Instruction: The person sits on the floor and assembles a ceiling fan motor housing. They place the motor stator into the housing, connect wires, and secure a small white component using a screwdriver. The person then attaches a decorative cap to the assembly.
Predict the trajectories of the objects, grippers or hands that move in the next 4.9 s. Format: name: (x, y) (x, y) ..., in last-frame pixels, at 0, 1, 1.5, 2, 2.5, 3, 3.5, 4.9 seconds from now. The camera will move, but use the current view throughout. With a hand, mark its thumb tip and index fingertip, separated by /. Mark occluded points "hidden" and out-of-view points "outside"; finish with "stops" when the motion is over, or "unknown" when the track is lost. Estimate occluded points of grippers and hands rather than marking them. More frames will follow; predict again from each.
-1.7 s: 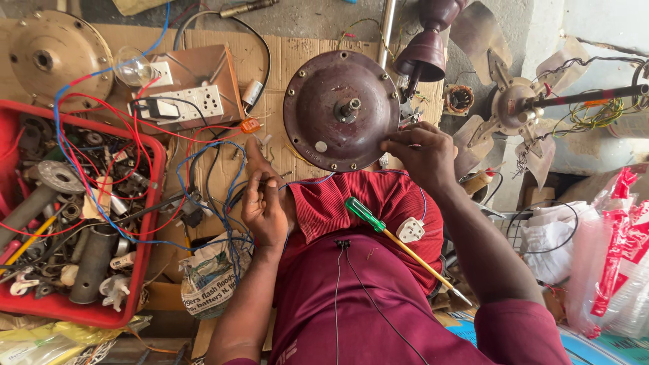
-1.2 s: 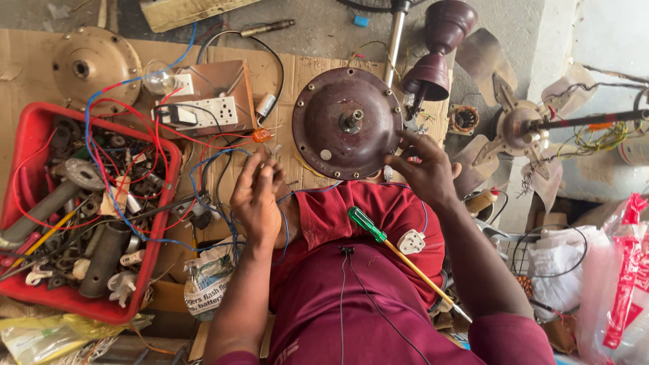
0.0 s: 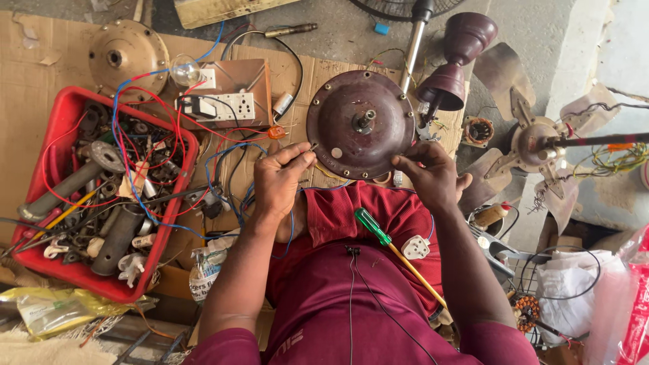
maroon fan motor housing: (360, 125) (358, 126) (350, 127) (348, 126) (347, 126) (347, 125) (350, 124) (358, 123)
left hand: (310, 156)/(308, 143) (320, 143)/(313, 140) (311, 146)/(306, 139) (309, 141)/(300, 142) (308, 146)/(304, 140) (311, 153)/(303, 134) (321, 150)/(300, 135) (310, 145)/(310, 137)
right hand: (398, 161)/(407, 157) (397, 165)/(395, 153) (389, 164)/(389, 152) (387, 162)/(387, 152) (387, 162)/(385, 151) (386, 161)/(385, 151) (392, 163)/(391, 152) (395, 158)/(397, 152)

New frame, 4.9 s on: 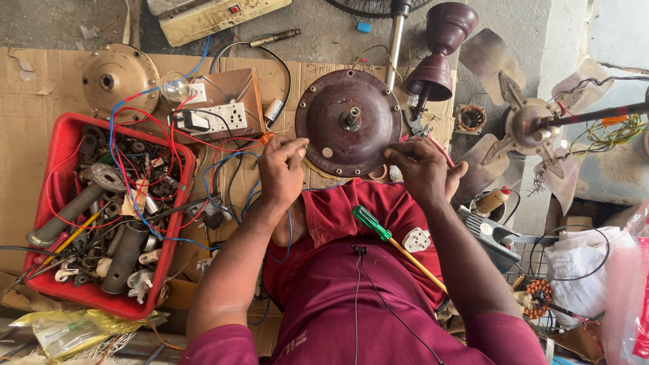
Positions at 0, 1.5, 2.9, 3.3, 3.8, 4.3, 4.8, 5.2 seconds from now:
maroon fan motor housing: (349, 123) (348, 123) (343, 124) (346, 123) (348, 120) (365, 116) (348, 130) (362, 127)
left hand: (303, 148)/(303, 140) (305, 147)/(306, 140) (298, 148)/(293, 146) (301, 143)/(295, 144) (302, 141)/(304, 136) (249, 171)/(249, 165) (265, 154)/(261, 150) (245, 182)/(246, 180)
right hand: (388, 154)/(390, 147) (385, 152)/(388, 148) (378, 150)/(384, 149) (386, 149)/(390, 147) (390, 137)/(395, 130) (412, 139)/(422, 144) (395, 163)/(401, 164) (357, 193)/(363, 180)

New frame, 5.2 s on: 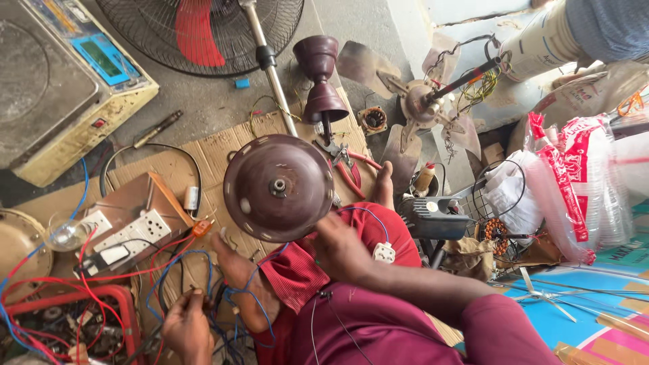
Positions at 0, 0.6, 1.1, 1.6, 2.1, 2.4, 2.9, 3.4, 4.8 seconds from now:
green-handled yellow screwdriver: (363, 273) (363, 273) (363, 273) (363, 273) (363, 273) (363, 273) (363, 273) (363, 273) (380, 269)
small metal screw: hidden (306, 239) (357, 172) (342, 183) (345, 177) (346, 169) hidden hidden hidden
left hand: (196, 280)/(197, 276) (305, 247)/(300, 236) (242, 264)/(245, 256) (251, 265)/(252, 275) (249, 266)/(255, 275) (254, 261)/(259, 273) (251, 259)/(255, 268) (250, 259)/(253, 268) (329, 201)/(284, 168)
right hand: (310, 239)/(310, 224) (318, 258)/(308, 243) (371, 179)/(364, 170) (361, 184)/(348, 177) (358, 177)/(347, 173) (353, 171)/(345, 166) (349, 177)/(349, 164) (345, 175)/(339, 163) (360, 263)/(344, 249)

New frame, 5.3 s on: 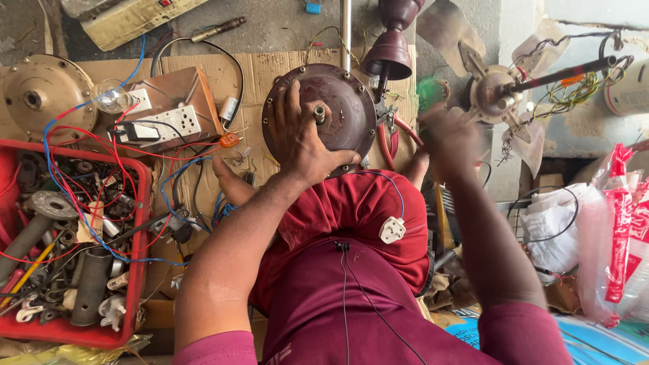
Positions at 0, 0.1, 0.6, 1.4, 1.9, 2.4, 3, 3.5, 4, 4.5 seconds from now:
green-handled yellow screwdriver: (436, 152) (412, 161) (432, 200) (364, 244) stops
right hand: (427, 123)/(424, 113) (403, 142)/(397, 139) (409, 157)/(400, 155) (356, 141)/(367, 131) (358, 139)/(367, 131) (360, 140)/(365, 129) (359, 141)/(369, 132) (361, 137)/(371, 133) (365, 140)/(369, 129) (358, 140)/(365, 133)

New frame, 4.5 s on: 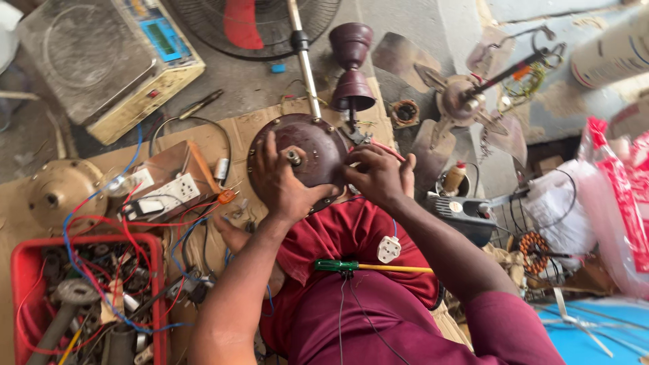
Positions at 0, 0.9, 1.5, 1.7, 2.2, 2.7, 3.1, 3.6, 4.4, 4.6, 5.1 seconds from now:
small white bracket with metal collar: hidden hidden hidden hidden hidden hidden hidden (222, 203) (268, 228) (284, 220) (310, 203)
left hand: (334, 187)/(300, 155) (335, 186)/(300, 151) (337, 186)/(296, 147) (341, 187)/(298, 147) (216, 150)/(204, 151) (252, 213)/(234, 208) (244, 212)/(240, 211) (235, 213)/(228, 209) (274, 243)/(262, 229) (284, 234)/(276, 225) (308, 218)/(299, 205)
right hand: (342, 170)/(347, 162) (348, 171)/(351, 158) (352, 167)/(352, 163) (358, 167)/(358, 162) (360, 162)/(363, 159) (362, 171)/(362, 167) (358, 172)/(358, 168) (344, 176)/(358, 152) (327, 125)/(327, 113) (345, 142)/(345, 127) (345, 139)/(340, 122)

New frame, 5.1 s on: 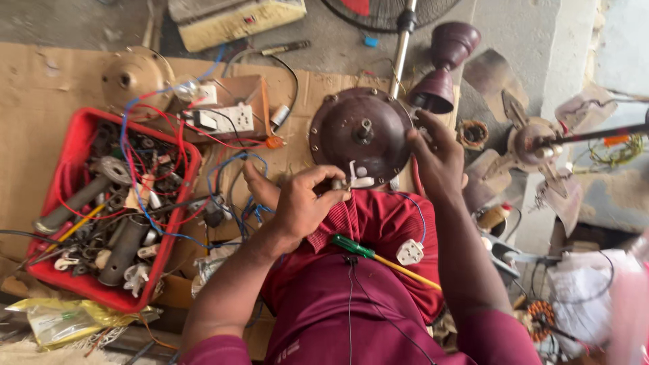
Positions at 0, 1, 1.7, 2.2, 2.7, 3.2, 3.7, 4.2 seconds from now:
small white bracket with metal collar: (355, 179) (372, 163) (364, 137) (369, 136) (367, 134) (368, 132) stops
left hand: (348, 193)/(344, 176) (366, 168)/(359, 153) (361, 144)/(351, 127) (364, 142)/(354, 129) (364, 142)/(353, 139) (366, 143)/(356, 139) (367, 142)/(359, 127) (371, 137)/(358, 130)
right hand: (410, 135)/(413, 117) (388, 173)/(378, 163) (383, 147)/(374, 135) (383, 143)/(379, 130) (382, 135)/(382, 117) (376, 143)/(374, 134) (370, 140)/(372, 132) (387, 154)/(390, 157)

